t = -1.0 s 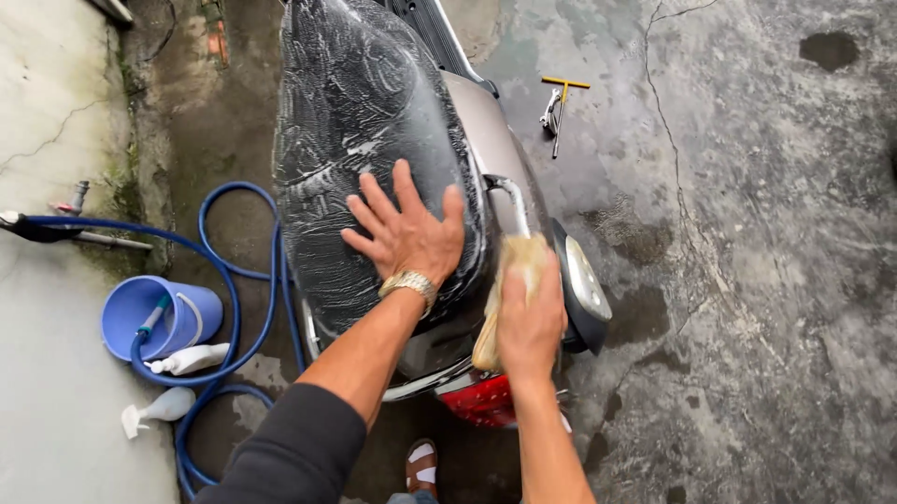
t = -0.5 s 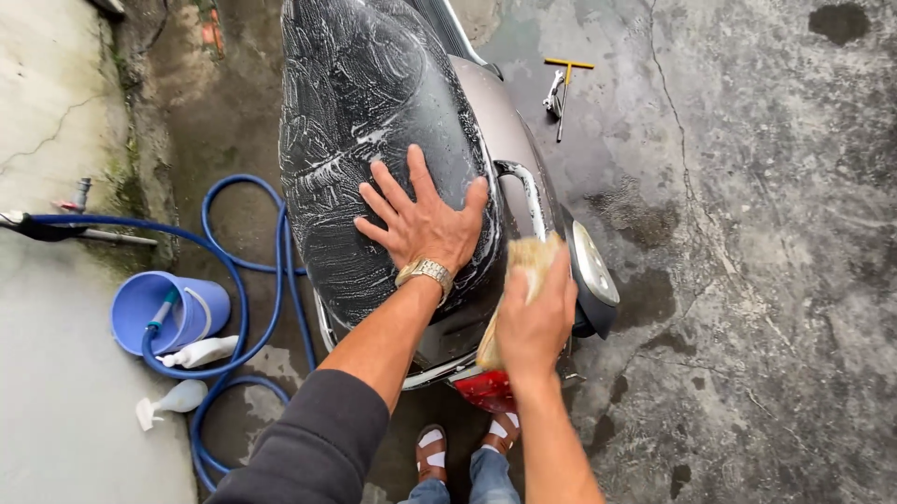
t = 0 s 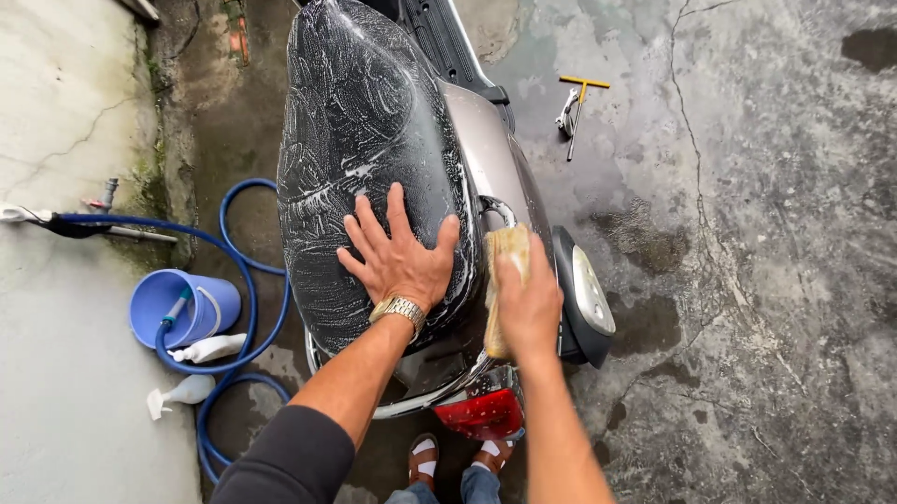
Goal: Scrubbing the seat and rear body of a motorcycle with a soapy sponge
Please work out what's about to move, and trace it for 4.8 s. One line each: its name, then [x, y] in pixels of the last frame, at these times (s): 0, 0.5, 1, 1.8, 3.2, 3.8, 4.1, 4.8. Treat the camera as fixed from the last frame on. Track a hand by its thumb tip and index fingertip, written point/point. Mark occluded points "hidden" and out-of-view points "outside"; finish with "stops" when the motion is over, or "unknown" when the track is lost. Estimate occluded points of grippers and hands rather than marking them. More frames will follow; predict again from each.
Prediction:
yellow sponge cloth: [503, 284] [480, 341] [471, 346] [382, 253] [319, 255] [313, 221] [294, 198] [272, 233]
left hand: [449, 223]/[391, 194] [446, 227]/[390, 195] [447, 236]/[386, 197] [368, 262]/[355, 227] [315, 248]/[302, 210] [337, 211]/[312, 172] [329, 195]/[303, 162] [290, 221]/[265, 199]
right hand: [502, 266]/[523, 241] [500, 306]/[526, 283] [485, 328]/[523, 304] [383, 276]/[406, 244] [387, 226]/[402, 204] [408, 192]/[448, 184] stops

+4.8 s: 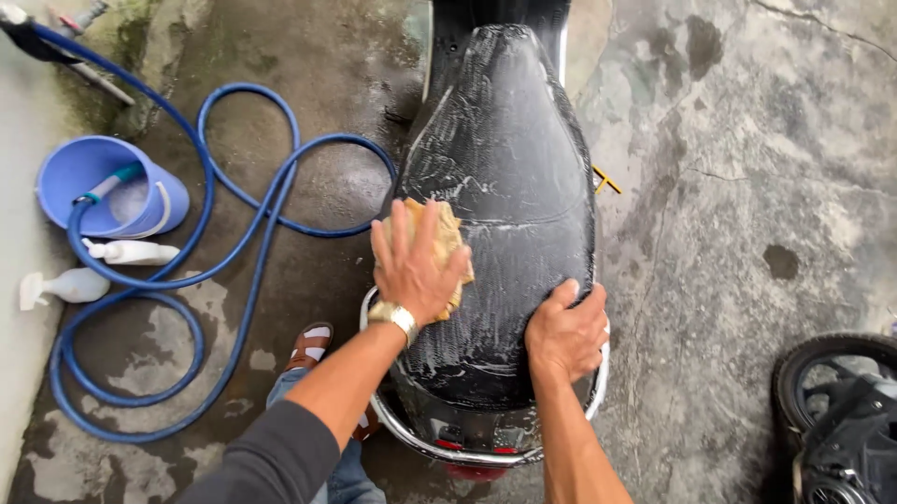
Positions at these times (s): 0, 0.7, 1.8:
yellow sponge cloth: [432, 252] [425, 227] [426, 280]
left hand: [466, 257]/[432, 212] [460, 236]/[441, 187] [466, 282]/[443, 229]

